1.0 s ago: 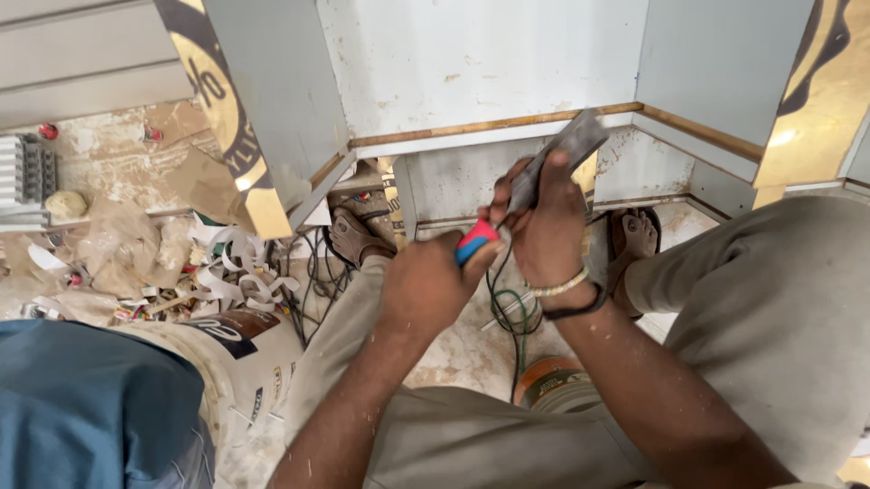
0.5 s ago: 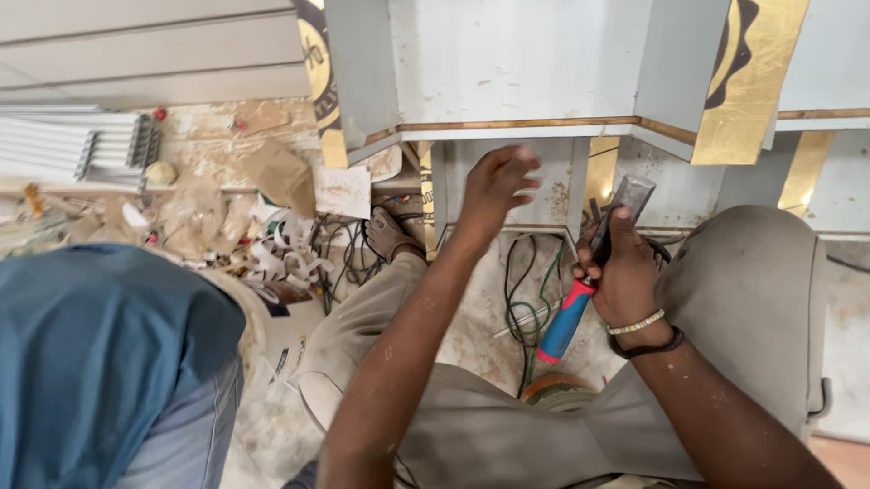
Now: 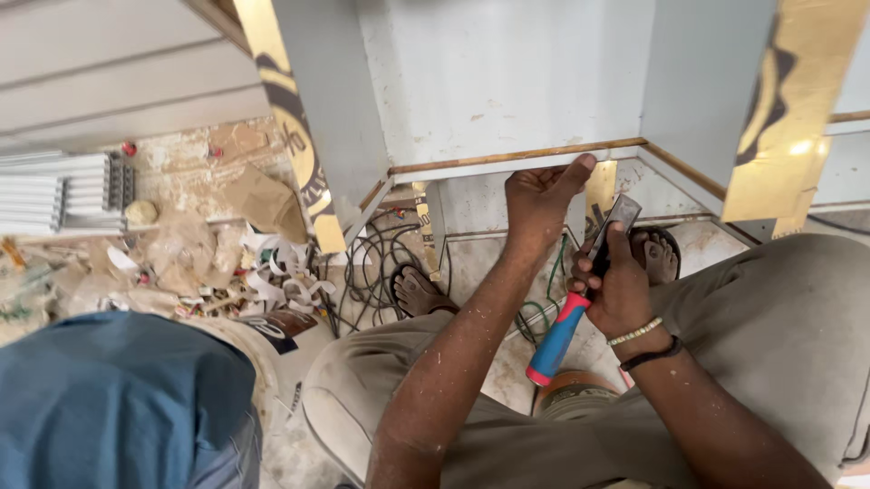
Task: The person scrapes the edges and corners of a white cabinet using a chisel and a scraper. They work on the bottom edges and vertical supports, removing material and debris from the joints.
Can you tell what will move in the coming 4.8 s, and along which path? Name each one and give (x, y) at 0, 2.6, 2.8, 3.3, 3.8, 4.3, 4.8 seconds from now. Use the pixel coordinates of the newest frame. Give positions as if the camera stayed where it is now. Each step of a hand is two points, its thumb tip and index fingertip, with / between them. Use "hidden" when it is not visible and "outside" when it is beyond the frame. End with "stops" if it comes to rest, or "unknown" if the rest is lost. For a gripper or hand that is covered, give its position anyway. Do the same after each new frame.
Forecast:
chisel with blue and red handle: (586, 288) hidden (588, 254) (560, 188) (575, 181) stops
right hand: (619, 224)/(592, 247) (637, 228)/(609, 233) (632, 191)/(595, 210) (611, 134)/(573, 146) (619, 128)/(582, 148) (620, 126)/(582, 147) (624, 129)/(590, 143)

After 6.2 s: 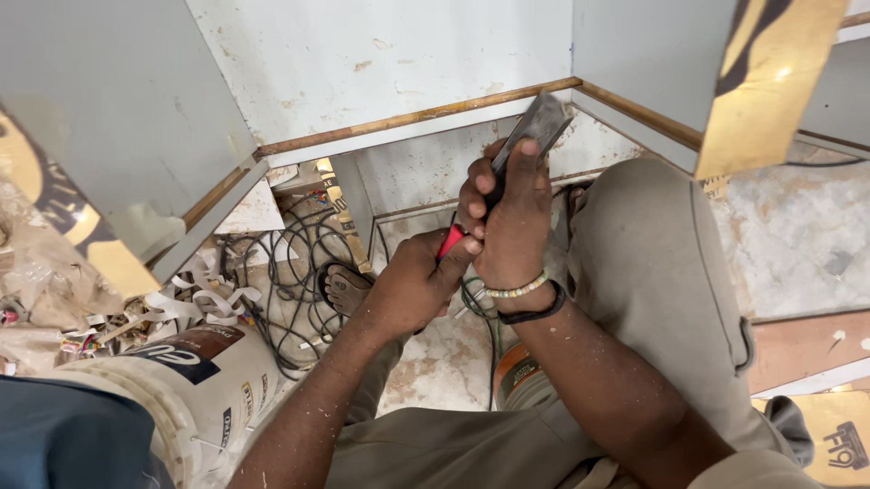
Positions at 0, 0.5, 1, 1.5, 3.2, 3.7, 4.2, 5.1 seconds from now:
chisel with blue and red handle: (489, 201) (481, 211) (638, 284) (630, 293) (729, 143) (732, 172) (700, 224) (595, 320)
left hand: (476, 240)/(464, 273) (472, 247)/(462, 277) (612, 142)/(610, 91) (646, 194)/(628, 170) (813, 26)/(773, 22) (822, 23)/(782, 25) unknown
right hand: (530, 138)/(494, 156) (531, 143)/(494, 157) (690, 215)/(653, 231) (687, 216)/(650, 234) (737, 108)/(749, 118) (704, 121)/(726, 129) (678, 179)/(683, 188) (571, 292)/(557, 296)

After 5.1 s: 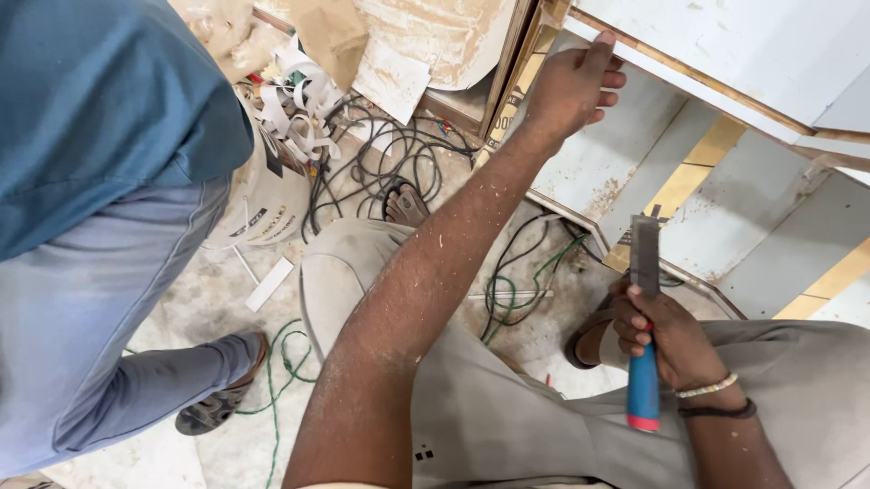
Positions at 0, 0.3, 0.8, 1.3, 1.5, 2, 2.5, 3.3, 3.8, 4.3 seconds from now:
chisel with blue and red handle: (643, 322) (693, 232) (745, 237) (756, 258) (789, 295) (824, 371) outside outside outside outside
orange and green paint bucket with white lid: (541, 389) (541, 389) (541, 389) (541, 389) (541, 389) (541, 389) (541, 389) (541, 389) (507, 401) (477, 412)
left hand: (607, 40)/(616, 69) (564, 74)/(591, 100) (697, 193)/(694, 212) (654, 143)/(654, 154) (624, 68)/(634, 88) (593, 56)/(622, 59) (744, 181)/(750, 188) outside outside (468, 419)/(476, 385)
right hand: (639, 287)/(618, 287) (659, 221)/(675, 199) (700, 243)/(720, 172) (715, 260)/(737, 171) (736, 284)/(751, 197) (826, 334)/outside outside outside outside outside

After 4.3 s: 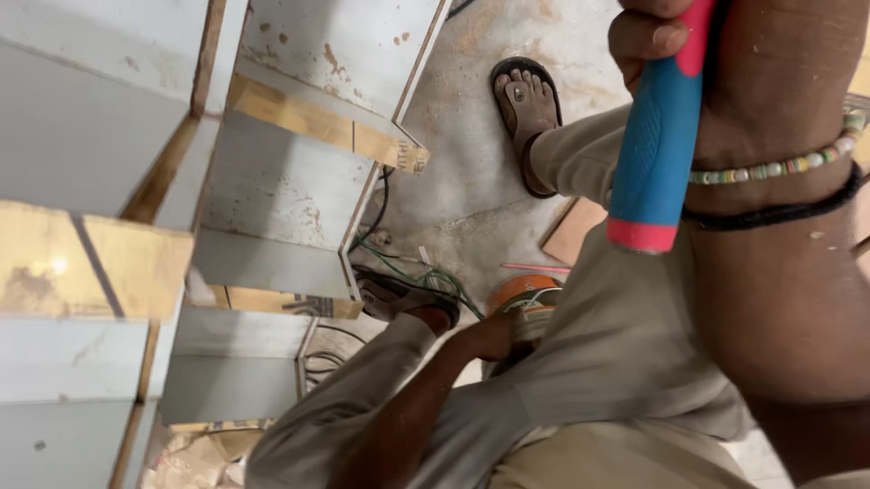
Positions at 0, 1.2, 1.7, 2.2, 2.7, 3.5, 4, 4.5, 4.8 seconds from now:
chisel with blue and red handle: (684, 41) (424, 29) (384, 46) (399, 35) outside (560, 140) (566, 238) (528, 261) (556, 239)
orange and green paint bucket with white lid: (527, 315) (561, 347) stops
left hand: (527, 329)/(515, 292) outside outside outside outside (575, 163)/(558, 139) (586, 248)/(568, 255) (544, 269)/(538, 273) (572, 250)/(564, 259)
right hand: outside/(734, 10) outside outside outside outside (787, 113)/(777, 91) (760, 176)/(766, 164) (683, 208)/(696, 202) (639, 255)/(654, 242)

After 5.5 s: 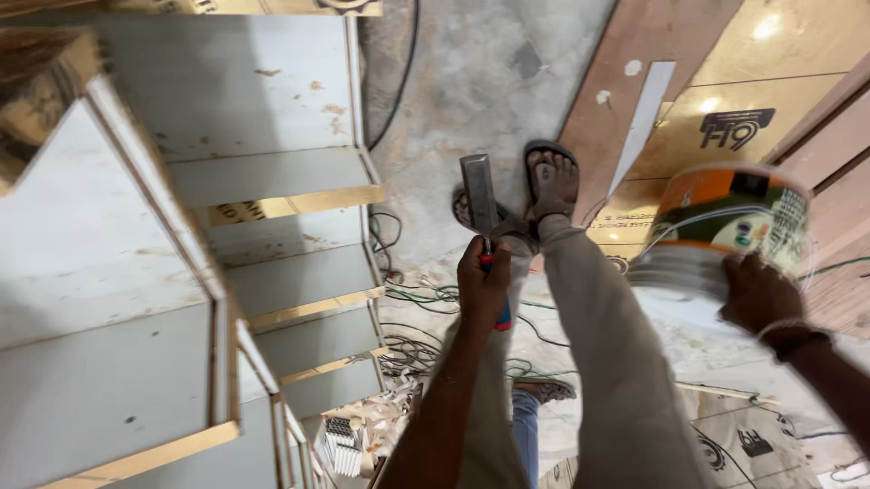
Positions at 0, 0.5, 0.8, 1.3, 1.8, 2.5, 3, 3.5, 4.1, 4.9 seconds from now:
chisel with blue and red handle: (487, 244) (487, 245) (506, 248) (528, 230) (389, 302) (302, 401) (375, 438) (346, 395) (346, 364) (341, 365)
orange and green paint bucket with white lid: (720, 251) (764, 93) (807, 103) (736, 246) (670, 302) stops
left hand: (506, 245)/(504, 253) (504, 241)/(507, 250) (520, 242)/(523, 249) (544, 233)/(542, 247) (380, 312)/(397, 269) (238, 410)/(264, 369) (273, 359)/(275, 328) (281, 385)/(313, 359) (279, 374)/(315, 352) (268, 371)/(316, 346)
right hand: (723, 309)/(728, 267) (658, 127)/(646, 108) (730, 118)/(711, 54) outside outside (340, 406)/(330, 399) (397, 435)/(258, 423) (384, 395)/(298, 412) (385, 345)/(336, 350) (372, 349)/(321, 355)

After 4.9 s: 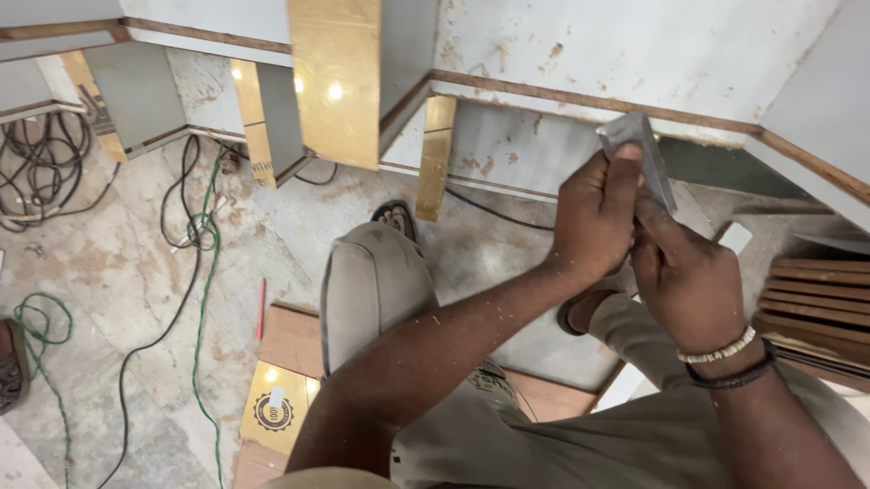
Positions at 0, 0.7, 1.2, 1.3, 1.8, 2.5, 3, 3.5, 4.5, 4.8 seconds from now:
chisel with blue and red handle: (661, 223) (620, 207) (653, 218) (655, 220) (661, 225) (671, 216) (647, 206) (638, 214) (631, 202) (626, 199)
left hand: (633, 154)/(639, 192) (586, 146)/(603, 185) (613, 154)/(625, 192) (612, 156)/(625, 194) (624, 158)/(631, 191) (629, 153)/(638, 188) (612, 146)/(620, 182) (602, 146)/(612, 180) (598, 142)/(607, 178) (587, 137)/(598, 173)
right hand: (644, 236)/(638, 198) (617, 229)/(606, 192) (635, 238)/(624, 198) (634, 237)/(623, 200) (638, 239)/(630, 199) (649, 239)/(641, 193) (631, 229)/(620, 185) (622, 226)/(612, 182) (617, 223)/(606, 182) (611, 220)/(599, 174)

